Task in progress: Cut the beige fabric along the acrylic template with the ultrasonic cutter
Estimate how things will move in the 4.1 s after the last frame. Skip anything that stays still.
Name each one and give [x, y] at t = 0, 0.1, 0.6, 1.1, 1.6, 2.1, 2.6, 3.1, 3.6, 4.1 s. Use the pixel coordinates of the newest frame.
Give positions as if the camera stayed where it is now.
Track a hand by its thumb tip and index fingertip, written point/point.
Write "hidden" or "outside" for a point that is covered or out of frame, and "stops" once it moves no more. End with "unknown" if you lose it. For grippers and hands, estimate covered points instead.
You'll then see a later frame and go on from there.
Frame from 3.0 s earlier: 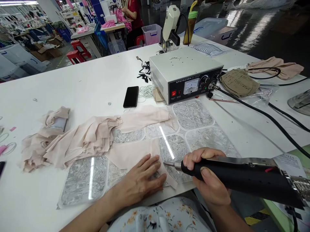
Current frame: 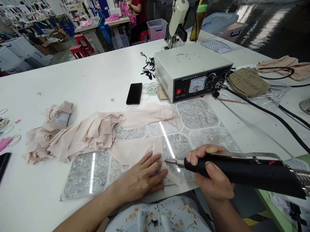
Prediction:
left hand: [164, 185]/[168, 171] [164, 186]/[168, 172] [164, 186]/[167, 173] [164, 185]/[168, 173] [164, 185]/[168, 173] [163, 184]/[168, 173] [161, 166]/[165, 166] [169, 168]/[165, 166] stops

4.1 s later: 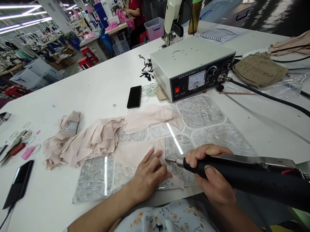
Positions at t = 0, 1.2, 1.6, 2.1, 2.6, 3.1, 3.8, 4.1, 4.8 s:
black handheld ultrasonic cutter: [243, 175] [230, 172] [233, 173] [231, 172] [234, 175] [245, 182] [260, 202] [254, 201] [216, 188]
left hand: [171, 173]/[166, 168] [170, 173]/[166, 168] [169, 174]/[166, 168] [169, 175]/[167, 168] [169, 174]/[167, 169] [168, 175]/[166, 171] [156, 167]/[162, 163] [156, 162]/[162, 155] [160, 170]/[164, 160]
right hand: [207, 163]/[212, 156] [201, 162]/[206, 156] [196, 160]/[203, 161] [194, 161]/[201, 159] [197, 164]/[202, 162] [203, 169]/[208, 167] [216, 176]/[218, 171] [208, 175]/[210, 170] [199, 162]/[203, 156]

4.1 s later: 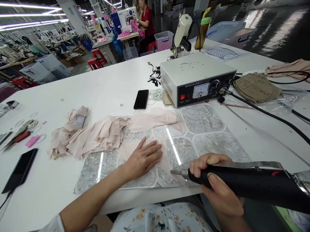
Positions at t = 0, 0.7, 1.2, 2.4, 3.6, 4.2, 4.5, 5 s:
black handheld ultrasonic cutter: [245, 180] [233, 170] [227, 166] [260, 176] [228, 174] stops
beige fabric panel with pointed end: [138, 150] [140, 150] [140, 151] [143, 153] [147, 159] [123, 170] stops
long beige fabric strip: [155, 119] [155, 119] [155, 119] [155, 119] [155, 119] [155, 119] [159, 120] [163, 119]
left hand: [159, 160]/[164, 154] [162, 167]/[167, 159] [162, 166]/[167, 157] [157, 190]/[165, 176] [125, 170]/[127, 172] [108, 161]/[113, 160] [150, 127]/[149, 121] [150, 126]/[150, 120]
right hand: [209, 169]/[211, 165] [202, 158]/[205, 152] [197, 156]/[202, 151] [246, 166]/[258, 161] [158, 185]/[155, 181] [152, 157]/[150, 156] [165, 150]/[165, 147] [161, 145]/[164, 135]

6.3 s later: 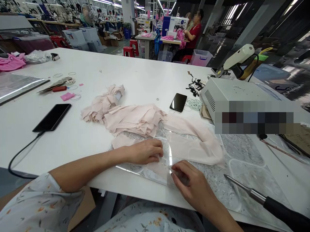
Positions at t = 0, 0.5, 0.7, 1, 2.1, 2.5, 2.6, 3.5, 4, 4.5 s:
beige fabric panel with pointed end: [148, 161] [150, 162] [149, 162] [146, 160] [143, 155] [142, 155] [142, 155] [142, 154] [140, 153] [139, 153]
left hand: [159, 158]/[160, 160] [161, 156]/[161, 159] [159, 154]/[161, 156] [156, 159]/[157, 162] [157, 156]/[156, 161] [155, 155]/[155, 162] [154, 156]/[154, 162] [157, 159]/[155, 164] [159, 157]/[159, 159] [158, 161]/[162, 162]
right hand: [175, 173]/[172, 174] [167, 163]/[165, 163] [161, 161]/[162, 166] [160, 161]/[164, 167] [159, 157]/[162, 165] [159, 158]/[164, 164] [160, 159]/[164, 164] [158, 157]/[166, 164] [164, 164]/[164, 162] [175, 172]/[171, 171]

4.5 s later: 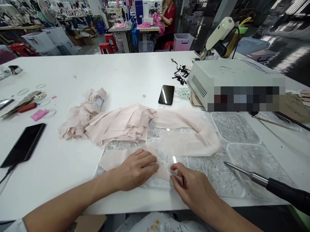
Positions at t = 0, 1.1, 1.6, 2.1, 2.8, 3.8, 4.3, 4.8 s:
black handheld ultrasonic cutter: [288, 194] [288, 194] [288, 194] [256, 188] [249, 179] [244, 175] [240, 174] [246, 178]
beige fabric panel with pointed end: [133, 162] [137, 158] [134, 159] [129, 160] [127, 158] stops
left hand: [154, 168]/[159, 169] [152, 172]/[164, 171] [153, 173]/[166, 173] [154, 175]/[167, 173] [154, 173]/[166, 173] [153, 171]/[165, 171] stops

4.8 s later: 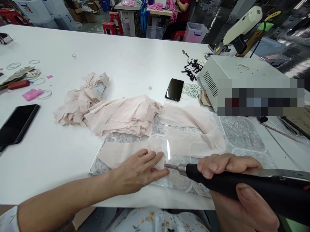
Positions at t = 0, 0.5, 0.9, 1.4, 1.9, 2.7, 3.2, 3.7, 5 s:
black handheld ultrasonic cutter: [249, 185] [307, 202] [284, 175] outside outside outside outside outside outside
beige fabric panel with pointed end: [131, 153] [138, 157] [143, 166] [136, 158] [133, 154] stops
long beige fabric strip: [194, 143] [194, 143] [191, 143] [184, 148] [181, 159] [181, 167] [184, 168] stops
left hand: [154, 168]/[167, 169] [159, 174]/[174, 175] [214, 185]/[215, 174] [180, 170]/[181, 162] [196, 182]/[206, 173] [207, 162]/[216, 159] [205, 162]/[213, 159] stops
right hand: [244, 185]/[235, 172] outside/[308, 186] [273, 187]/[275, 164] outside outside outside outside outside outside

